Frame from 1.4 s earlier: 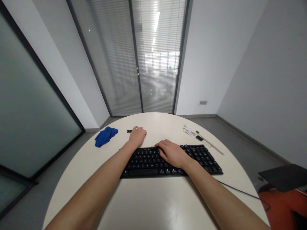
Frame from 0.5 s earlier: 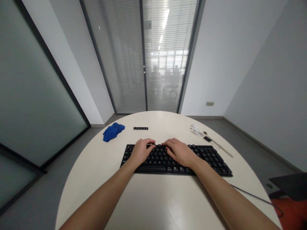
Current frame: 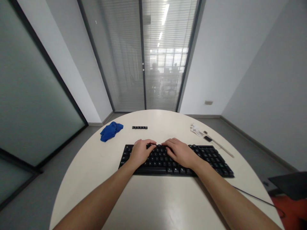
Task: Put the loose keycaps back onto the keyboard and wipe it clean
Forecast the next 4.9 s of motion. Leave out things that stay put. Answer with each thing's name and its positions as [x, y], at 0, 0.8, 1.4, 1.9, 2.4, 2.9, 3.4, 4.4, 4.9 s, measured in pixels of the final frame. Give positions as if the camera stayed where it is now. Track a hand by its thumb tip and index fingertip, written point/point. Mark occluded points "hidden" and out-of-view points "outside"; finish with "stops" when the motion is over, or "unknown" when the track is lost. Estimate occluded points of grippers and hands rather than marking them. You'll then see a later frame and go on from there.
left hand: [155, 145]/[157, 144] [155, 145]/[157, 144] [154, 144]/[157, 144] [154, 145]/[157, 145] [153, 143]/[156, 143] [154, 143]/[155, 145] [154, 143]/[155, 146] [153, 143]/[153, 142] [148, 136]/[149, 132]
right hand: [167, 148]/[162, 146] [167, 148]/[161, 146] [167, 148]/[161, 146] [167, 148]/[161, 146] [163, 151]/[155, 146] [162, 156]/[155, 147] [161, 158]/[155, 148] [162, 157]/[158, 145] [162, 158]/[158, 147]

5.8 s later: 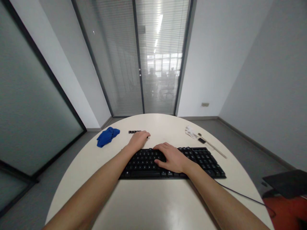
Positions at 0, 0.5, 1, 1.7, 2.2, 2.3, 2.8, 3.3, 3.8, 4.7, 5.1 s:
black keycap: [148, 137] [145, 145] [146, 149] [145, 150] hidden hidden hidden hidden hidden hidden hidden
black keycap: [139, 132] [139, 132] [139, 132] [139, 132] [139, 132] [139, 132] [139, 132] [139, 132] [139, 132] [143, 143] [139, 148]
left hand: [146, 139]/[151, 137] [146, 147]/[147, 145] [147, 149]/[148, 149] [147, 150]/[149, 149] [140, 151]/[149, 149] [140, 153]/[149, 150] [140, 155]/[149, 152] [141, 149]/[146, 149] [138, 134]/[142, 129] [142, 145]/[145, 143] [138, 149]/[141, 145]

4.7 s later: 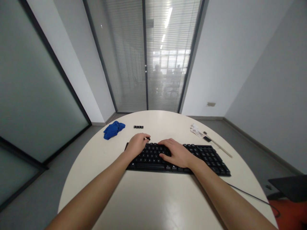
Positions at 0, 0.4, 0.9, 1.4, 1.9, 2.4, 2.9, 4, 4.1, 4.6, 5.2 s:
black keycap: [149, 138] [145, 142] [144, 143] hidden hidden hidden hidden hidden hidden hidden hidden
black keycap: [142, 127] [142, 127] [142, 127] [142, 127] [142, 127] [142, 127] [142, 127] [142, 127] [142, 127] [143, 133] [143, 142]
left hand: [147, 140]/[150, 138] [143, 143]/[146, 140] [144, 143]/[147, 142] [144, 144]/[148, 143] [143, 146]/[149, 143] [145, 148]/[149, 145] [148, 152]/[150, 146] [142, 128]/[144, 125] [141, 127]/[144, 124] [143, 131]/[145, 133] [144, 141]/[146, 140]
right hand: [161, 155]/[158, 145] [161, 155]/[157, 145] [161, 155]/[157, 145] [161, 155]/[158, 145] [161, 155]/[157, 145] [156, 175]/[150, 147] [156, 174]/[149, 146] [162, 173]/[155, 148] stops

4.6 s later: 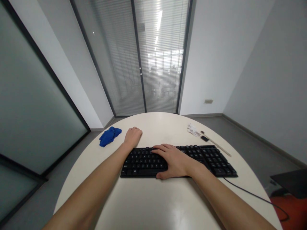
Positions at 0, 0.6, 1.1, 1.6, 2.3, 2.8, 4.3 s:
black keycap: [139, 137] [140, 146] [141, 148] [142, 149] hidden hidden hidden
left hand: [140, 135]/[142, 137] [140, 146]/[143, 145] [141, 148]/[144, 147] [141, 148]/[144, 147] [141, 151]/[147, 150] [143, 149]/[147, 147] [147, 162]/[148, 148]

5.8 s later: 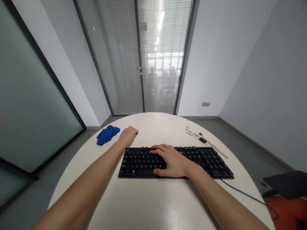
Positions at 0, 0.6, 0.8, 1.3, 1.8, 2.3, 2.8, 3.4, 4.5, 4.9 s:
black keycap: [137, 133] [136, 146] [136, 147] hidden hidden hidden hidden hidden hidden hidden
left hand: [135, 134]/[139, 135] [137, 145]/[140, 142] [137, 147]/[140, 145] [138, 149]/[143, 151] [139, 149]/[143, 149] [138, 152]/[142, 149] [139, 153]/[143, 149] [139, 150]/[143, 149] [133, 134]/[136, 131] [134, 137]/[137, 137]

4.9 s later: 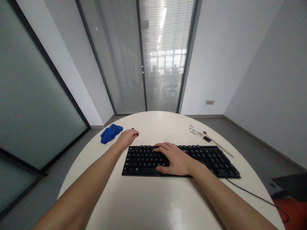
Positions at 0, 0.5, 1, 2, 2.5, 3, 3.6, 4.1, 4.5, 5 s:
black keycap: [138, 135] [137, 142] [137, 146] hidden hidden hidden hidden hidden hidden hidden
black keycap: [133, 128] [133, 128] [133, 128] [133, 128] [133, 128] [133, 128] [133, 130] [132, 131] [131, 140] [130, 145]
left hand: [136, 135]/[140, 135] [137, 142]/[140, 140] [136, 146]/[139, 145] [136, 149]/[142, 149] [140, 152]/[142, 143] [146, 159]/[143, 146] [133, 134]/[135, 129] [132, 133]/[135, 131] [132, 140]/[133, 139] [130, 145]/[132, 144]

